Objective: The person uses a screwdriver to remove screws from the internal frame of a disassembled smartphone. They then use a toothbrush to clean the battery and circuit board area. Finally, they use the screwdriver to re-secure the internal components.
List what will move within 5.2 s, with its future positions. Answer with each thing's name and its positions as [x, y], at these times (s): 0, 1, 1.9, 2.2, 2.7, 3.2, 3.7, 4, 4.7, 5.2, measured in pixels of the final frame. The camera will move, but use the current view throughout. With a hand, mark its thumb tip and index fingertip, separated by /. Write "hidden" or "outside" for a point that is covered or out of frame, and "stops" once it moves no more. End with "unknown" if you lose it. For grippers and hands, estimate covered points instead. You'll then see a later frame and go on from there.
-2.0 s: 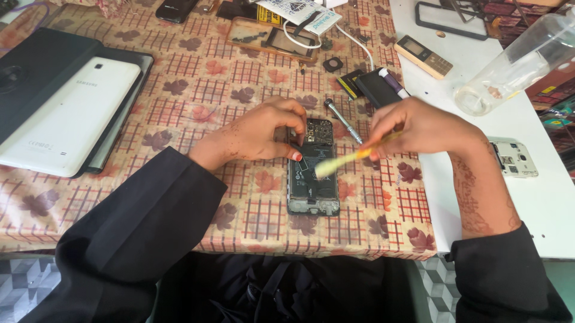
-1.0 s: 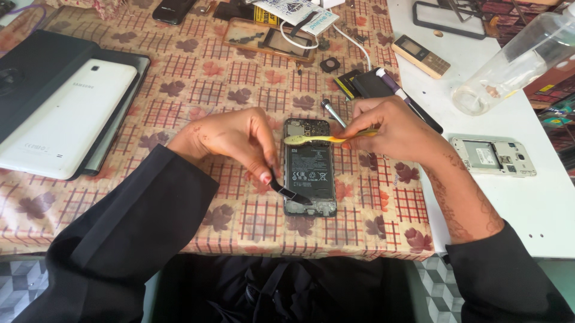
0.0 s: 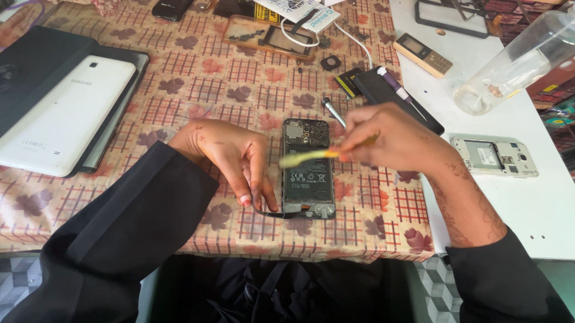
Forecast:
opened smartphone with black battery: [308, 169] [296, 164] [301, 149] [302, 149] [309, 150] stops
yellow toothbrush: [338, 153] [343, 168] [343, 151] [332, 169] [383, 164] [374, 165] [339, 172] [355, 172] [353, 166] [350, 167]
left hand: [240, 202]/[256, 202] [252, 187]/[266, 187] [249, 200]/[259, 199] [252, 204]/[261, 203] [263, 190]/[267, 190] [302, 160]/[316, 132] [305, 164]/[309, 148] stops
right hand: [343, 160]/[332, 154] [356, 169]/[340, 167] [347, 158]/[336, 149] [340, 178]/[333, 171] [392, 169]/[380, 162] [388, 166]/[371, 161] [351, 181]/[339, 172] [367, 180]/[356, 173] [365, 171]/[354, 163] [357, 175]/[350, 169]

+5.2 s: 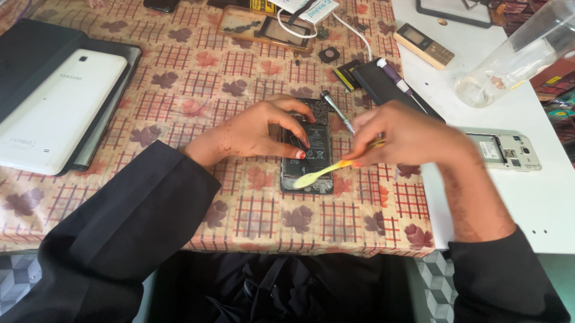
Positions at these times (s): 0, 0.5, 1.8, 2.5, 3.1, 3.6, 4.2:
yellow toothbrush: [349, 162] [337, 168] [411, 99] [411, 111] stops
left hand: [298, 161]/[306, 147] [299, 161]/[305, 147] [285, 112]/[287, 98] [292, 151]/[296, 98] [295, 152]/[302, 106] stops
right hand: [356, 170]/[349, 163] [351, 176]/[338, 168] [405, 107]/[410, 88] [368, 112]/[374, 102] [360, 116]/[364, 104] [351, 118]/[354, 107] [352, 115]/[357, 108]

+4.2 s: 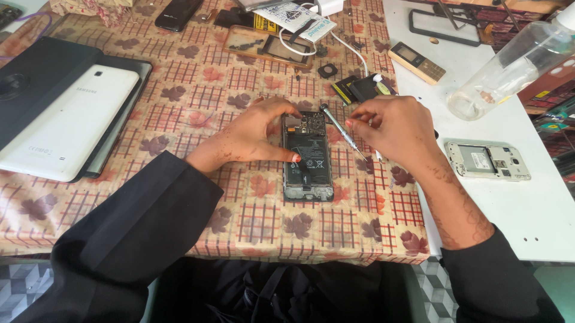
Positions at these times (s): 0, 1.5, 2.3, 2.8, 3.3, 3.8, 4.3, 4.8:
opened smartphone with black battery: [307, 156] [316, 131] [319, 146] [326, 156] [331, 161] stops
left hand: [294, 161]/[300, 119] [280, 148]/[289, 107] [277, 131]/[279, 120] [284, 144]/[286, 135] [288, 150]/[285, 144] [286, 148]/[293, 142] [285, 157]/[297, 145] [286, 159]/[296, 147]
right hand: [350, 125]/[355, 119] [358, 135]/[325, 91] [313, 156]/[311, 126] [313, 141]/[312, 135] [317, 145]/[317, 139] [314, 153]/[312, 144] stops

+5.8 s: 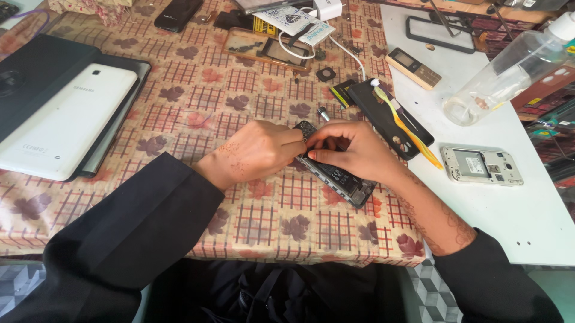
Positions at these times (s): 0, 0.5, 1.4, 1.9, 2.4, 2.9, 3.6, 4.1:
opened smartphone with black battery: [333, 166] [333, 165] [330, 171] [322, 167] [319, 172] [316, 174] stops
left hand: [288, 158]/[298, 149] [289, 159]/[297, 152] [289, 132]/[298, 103] [303, 143]/[305, 150] [304, 142]/[300, 153] [304, 145]/[304, 151] [300, 172]/[313, 153] [301, 169]/[309, 156]
right hand: [312, 158]/[308, 149] [312, 151]/[313, 129] [318, 142]/[326, 120] [316, 138]/[327, 115] [313, 142]/[323, 120] [317, 145]/[323, 119] stops

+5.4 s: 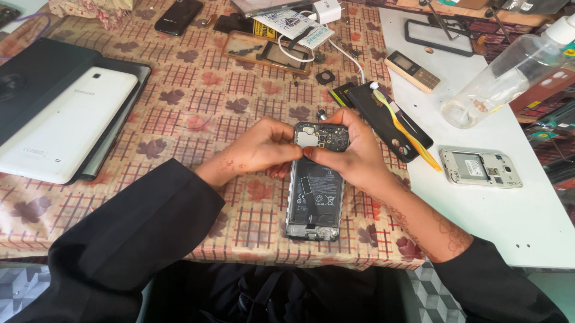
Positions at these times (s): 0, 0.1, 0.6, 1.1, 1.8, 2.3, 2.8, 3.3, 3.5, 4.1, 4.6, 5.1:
opened smartphone with black battery: [316, 182] [317, 183] [315, 180] [313, 181] [310, 184] [308, 183] [306, 188] stops
silver precision screwdriver: [322, 115] [322, 115] [322, 115] [322, 115] [322, 115] [339, 133] [360, 100] [354, 101] [342, 108] [314, 130] stops
left hand: [301, 151]/[301, 157] [301, 153]/[300, 158] [298, 153]/[300, 156] [293, 147]/[294, 157] [297, 172]/[310, 140] [293, 164]/[300, 135] [300, 171]/[299, 130] [294, 185]/[306, 127] [295, 185]/[307, 127] [295, 187]/[302, 146] stops
right hand: [309, 153]/[323, 133] [310, 152]/[327, 132] [307, 151]/[321, 129] [309, 148]/[316, 129] [347, 107]/[347, 110] [344, 137]/[341, 114] [368, 101]/[380, 78] [353, 109]/[372, 67] [344, 117]/[366, 77] [315, 142]/[334, 111] stops

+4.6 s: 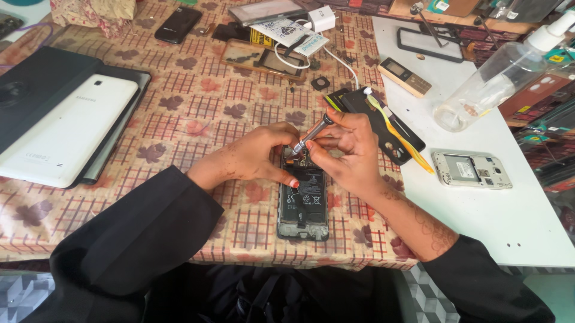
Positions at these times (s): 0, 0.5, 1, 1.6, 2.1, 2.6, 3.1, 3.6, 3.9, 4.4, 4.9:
opened smartphone with black battery: [303, 191] [302, 190] [303, 191] [299, 183] [300, 174] [301, 177] stops
silver precision screwdriver: [311, 135] [310, 136] [303, 139] [291, 138] [290, 116] [288, 117] [297, 114] [293, 116] stops
left hand: [293, 189]/[299, 152] [293, 189]/[298, 151] [294, 188]/[304, 147] [291, 177]/[301, 136] [294, 169]/[294, 131] [291, 173]/[278, 143] [279, 172]/[284, 137] [279, 168]/[289, 137] [278, 171]/[283, 147] [283, 174]/[281, 145] [286, 180]/[283, 144]
right hand: [312, 146]/[330, 113] [311, 148]/[329, 114] [292, 152]/[315, 115] [294, 143]/[299, 123] [282, 132]/[300, 91] [281, 131]/[300, 89] [291, 126]/[314, 79] [291, 127]/[309, 81] [283, 136]/[292, 95] [282, 134]/[293, 90] [282, 139]/[299, 92]

